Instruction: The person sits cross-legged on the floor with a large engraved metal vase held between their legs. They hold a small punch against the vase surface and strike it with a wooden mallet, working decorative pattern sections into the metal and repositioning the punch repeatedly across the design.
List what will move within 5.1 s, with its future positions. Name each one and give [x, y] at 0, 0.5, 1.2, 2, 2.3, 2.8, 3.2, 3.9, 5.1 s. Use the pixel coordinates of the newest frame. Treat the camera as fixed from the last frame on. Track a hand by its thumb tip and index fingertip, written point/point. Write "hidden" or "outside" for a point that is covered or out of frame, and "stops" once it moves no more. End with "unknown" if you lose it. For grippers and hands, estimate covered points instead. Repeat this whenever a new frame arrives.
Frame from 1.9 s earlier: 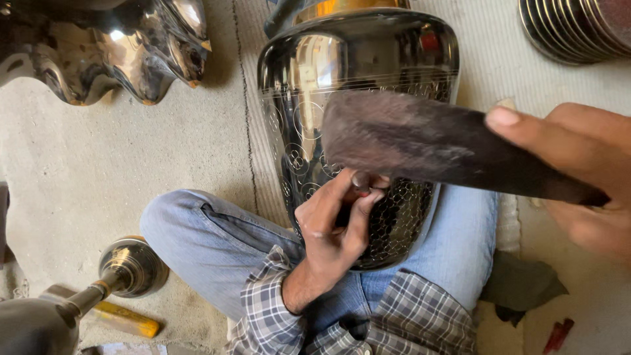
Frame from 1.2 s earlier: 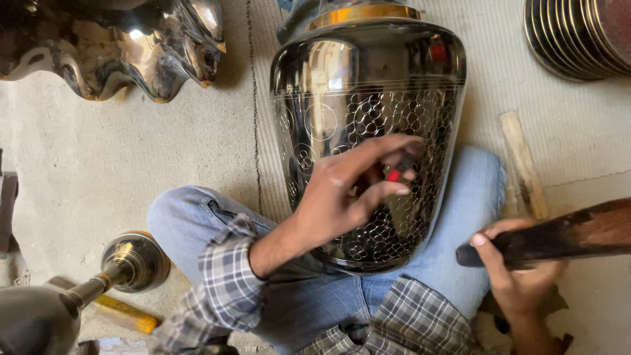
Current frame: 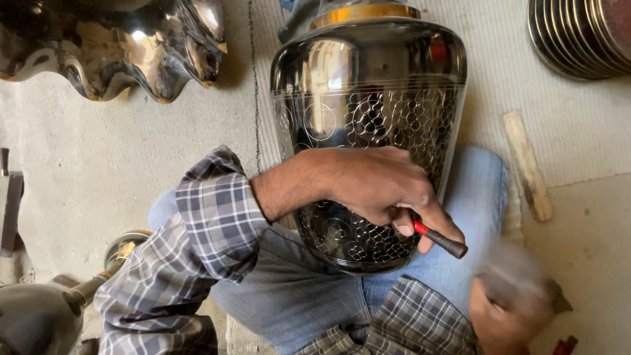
dark wooden mallet: [513, 278] [566, 307] [514, 175] [487, 151] [618, 253] [580, 263] [589, 256] [535, 137] [542, 236]
small metal punch with red band: [431, 235] [439, 222] [409, 176] [371, 169] [406, 175] [436, 212] [429, 193] [387, 169] [411, 214]
left hand: [411, 233]/[457, 238] [416, 224]/[469, 223] [389, 183]/[414, 159] [381, 175]/[371, 143] [403, 188]/[417, 156] [405, 212]/[465, 209] [413, 199]/[455, 182] [378, 175]/[387, 142] [390, 209]/[422, 200]
right hand: [486, 274]/[526, 273] [507, 273]/[584, 278] [527, 230]/[539, 177] [554, 186]/[537, 149] [601, 214]/[612, 220] [507, 257]/[542, 248] [522, 257]/[548, 263] [564, 206]/[555, 154] [519, 266]/[581, 243]

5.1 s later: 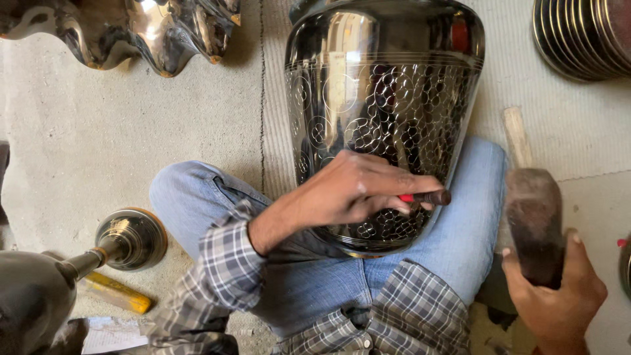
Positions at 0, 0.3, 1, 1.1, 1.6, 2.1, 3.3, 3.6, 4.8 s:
dark wooden mallet: [536, 227] [585, 307] [521, 271] [565, 310] [496, 243] [590, 269] [492, 196] [545, 204] [523, 223]
small metal punch with red band: [416, 198] [419, 205] [434, 222] [434, 222] [437, 196] [402, 187] [417, 178] [433, 193] [443, 191]
left hand: [395, 194]/[428, 184] [393, 199]/[440, 197] [416, 225]/[461, 223] [415, 226]/[459, 226] [415, 198]/[453, 193] [400, 203]/[416, 170] [402, 183]/[432, 161] [409, 191]/[451, 183] [426, 198]/[475, 183]
right hand: [511, 256]/[574, 233] [524, 279]/[541, 288] [493, 281]/[529, 282] [496, 284]/[520, 290] [479, 271]/[525, 255] [512, 269]/[517, 259] [512, 238]/[540, 217] [488, 248]/[528, 222] [472, 255]/[508, 234]

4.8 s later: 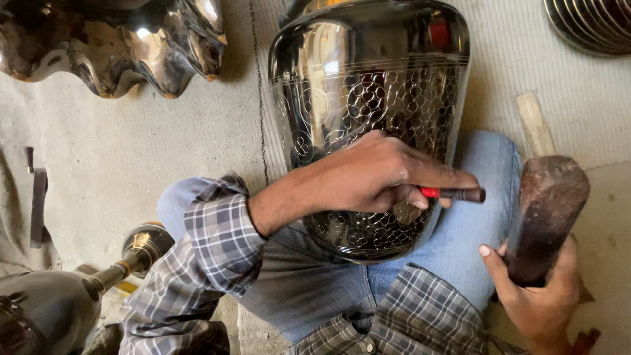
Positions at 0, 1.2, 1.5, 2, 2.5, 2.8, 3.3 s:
dark wooden mallet: [544, 219] [579, 151] [490, 166] [535, 182] [578, 154] [627, 186] [545, 153]
small metal punch with red band: [442, 193] [396, 170] [392, 170] [353, 152] [385, 154] [383, 155] [422, 164]
left hand: [426, 200]/[474, 183] [401, 178]/[403, 143] [396, 176]/[392, 146] [368, 166]/[353, 129] [393, 166]/[387, 129] [394, 165]/[386, 130] [410, 177]/[438, 147]
right hand: [489, 255]/[527, 232] [560, 223]/[579, 197] [552, 225]/[554, 176] [479, 226]/[499, 222] [560, 214]/[551, 204] [555, 233]/[537, 203] [531, 218]/[559, 151]

